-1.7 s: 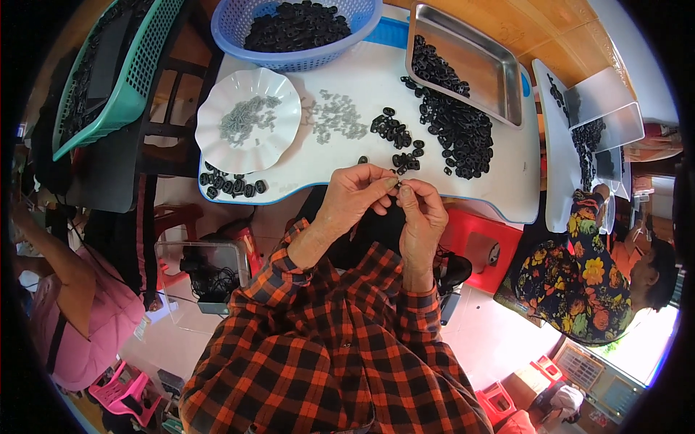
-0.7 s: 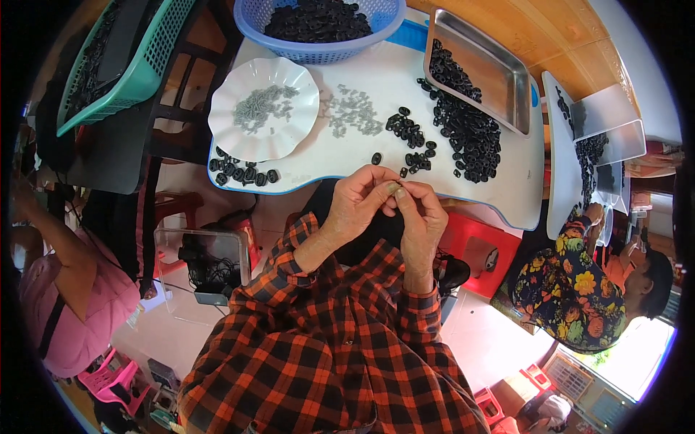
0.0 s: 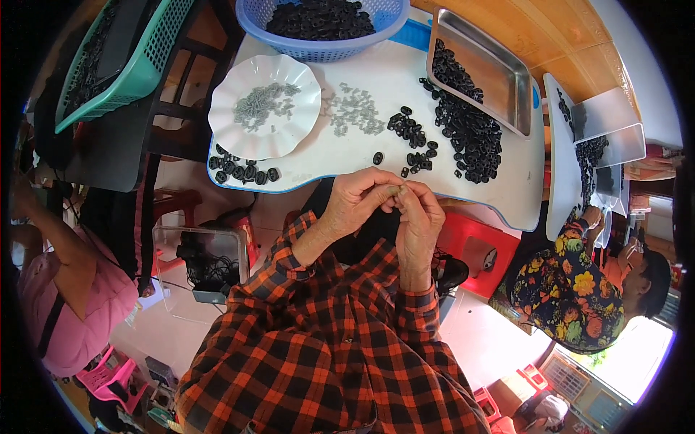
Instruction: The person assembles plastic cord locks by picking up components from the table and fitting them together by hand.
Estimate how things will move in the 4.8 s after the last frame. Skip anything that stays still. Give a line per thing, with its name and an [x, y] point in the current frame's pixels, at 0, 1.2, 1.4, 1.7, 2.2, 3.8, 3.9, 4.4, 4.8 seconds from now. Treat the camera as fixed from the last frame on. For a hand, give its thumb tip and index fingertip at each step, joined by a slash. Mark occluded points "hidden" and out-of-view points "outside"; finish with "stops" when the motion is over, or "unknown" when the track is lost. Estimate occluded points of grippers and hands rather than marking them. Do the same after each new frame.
left hand: [394, 187]/[400, 184] [381, 176]/[389, 180] [383, 179]/[391, 182] [386, 181]/[392, 184] [381, 179]/[386, 187] [378, 177]/[386, 187] [378, 177]/[386, 187] [381, 180]/[386, 188] [383, 181]/[388, 189]
right hand: [407, 190]/[401, 184] [403, 190]/[401, 185] [403, 191]/[403, 182] [401, 192]/[404, 183] [395, 195]/[396, 183] stops

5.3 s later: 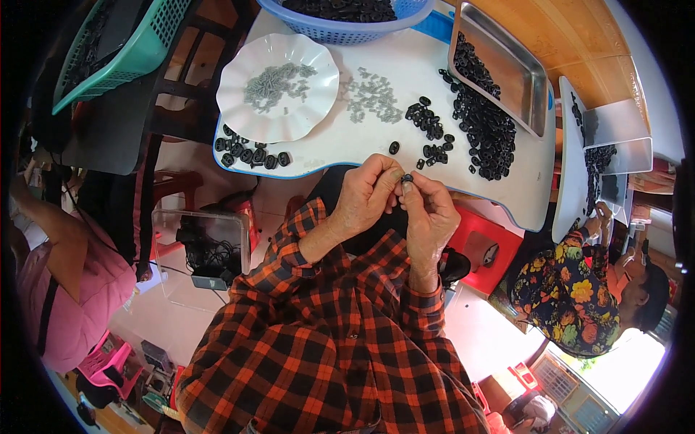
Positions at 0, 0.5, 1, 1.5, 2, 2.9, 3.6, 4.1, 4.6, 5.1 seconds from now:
black oval cord lock housing: [394, 148] [394, 148] [394, 148] [394, 148] [396, 151] [406, 177] [396, 178] [398, 188] [405, 185] [412, 187]
small black cord lock plunger: [407, 178] [408, 177] [408, 175] [421, 178] [425, 179] [430, 188] [424, 190] [411, 191] [412, 186] [416, 187]
left hand: [397, 171]/[399, 176] [400, 172]/[399, 177] [397, 171]/[401, 176] [374, 158]/[372, 152] [395, 161]/[392, 143] [406, 190]/[411, 163] [388, 188]/[404, 167] [399, 201]/[406, 177] [396, 182]/[400, 175] [397, 183]/[402, 180]
right hand: [409, 187]/[413, 177] [409, 183]/[412, 175] [411, 182]/[412, 174] [422, 183]/[425, 176] [425, 185]/[429, 178] [433, 193]/[436, 183] [429, 197]/[432, 187] [416, 198]/[418, 188] [415, 194]/[417, 187] [419, 193]/[420, 186]

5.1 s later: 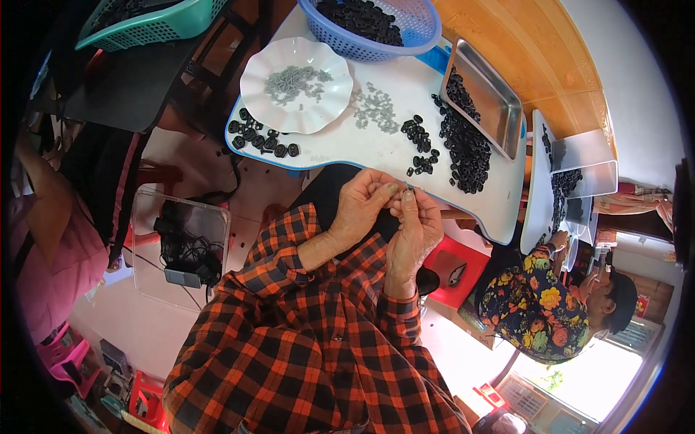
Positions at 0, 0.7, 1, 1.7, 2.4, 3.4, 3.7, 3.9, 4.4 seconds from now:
black oval cord lock housing: [405, 190] [404, 188] [399, 189] [389, 186] [389, 186] [391, 193] stops
small black cord lock plunger: [409, 190] [410, 188] [407, 188] [401, 190] [397, 195] [395, 197] [396, 196] hidden hidden
left hand: [392, 186]/[395, 184] [395, 191]/[399, 183] [393, 194]/[401, 181] [386, 194]/[396, 177] [386, 194]/[394, 178] [389, 202]/[397, 185] stops
right hand: [412, 194]/[412, 190] [417, 193]/[417, 190] [413, 193]/[414, 189] [412, 198]/[413, 191] [403, 199]/[405, 193] [402, 200]/[401, 194] stops

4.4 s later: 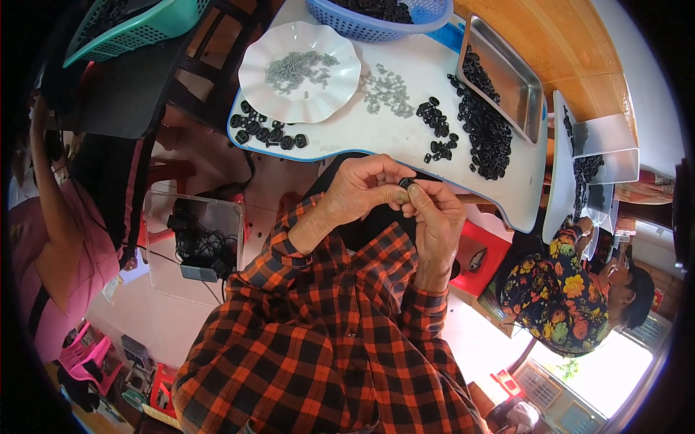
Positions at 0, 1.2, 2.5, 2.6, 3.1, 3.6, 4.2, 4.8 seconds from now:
black oval cord lock housing: [406, 183] [404, 186] [403, 197] [406, 194] [407, 189] [392, 93] hidden hidden
left hand: [404, 193]/[412, 173] [400, 196]/[407, 180] [401, 207]/[411, 192] [403, 205]/[412, 189] [405, 198]/[413, 179] [397, 104]/[395, 87] [392, 87]/[386, 73] [397, 170]/[398, 159]
right hand: [417, 188]/[413, 183] [413, 192]/[412, 190] [407, 201]/[412, 202] [409, 199]/[413, 200] [419, 191]/[413, 193] [416, 184]/[413, 187] [443, 178]/[455, 160] [434, 165]/[445, 140]

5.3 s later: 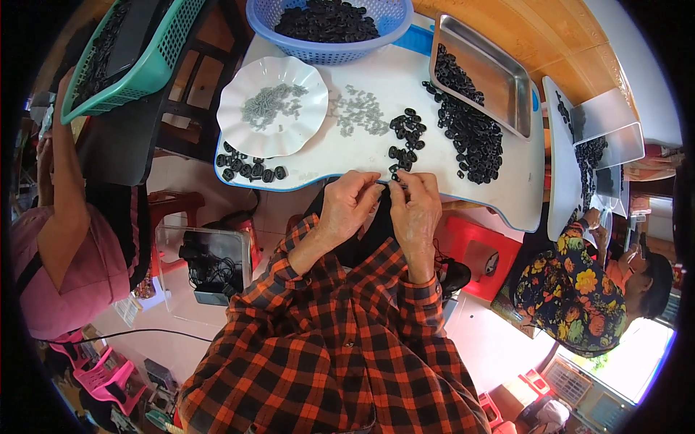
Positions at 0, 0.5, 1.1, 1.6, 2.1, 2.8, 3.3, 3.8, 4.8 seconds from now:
small black cord lock plunger: [395, 177] [397, 180] [387, 182] [382, 189] stops
left hand: [376, 188]/[377, 177] [377, 191]/[378, 181] [377, 190]/[382, 187] [377, 189]/[381, 189] [353, 158]/[349, 144] [336, 159]/[337, 145] [338, 157]/[340, 147] [340, 163]/[346, 154] [341, 160]/[347, 153]
right hand: [401, 186]/[403, 174] [404, 184]/[405, 174] [394, 186]/[394, 183] [390, 193]/[387, 184] stops

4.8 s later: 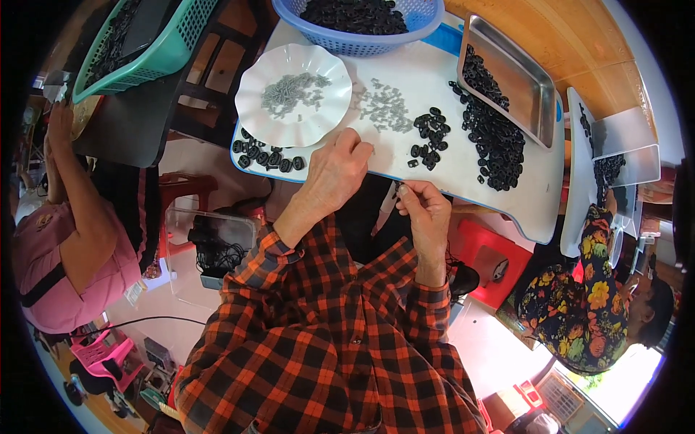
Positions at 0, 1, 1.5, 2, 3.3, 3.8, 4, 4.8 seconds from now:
left hand: [361, 154]/[367, 148] [363, 153]/[364, 146] [397, 191]/[400, 192] [399, 201]/[406, 193] [387, 176]/[400, 175] [388, 180]/[398, 176] [385, 176]/[395, 172] [383, 174]/[396, 180]

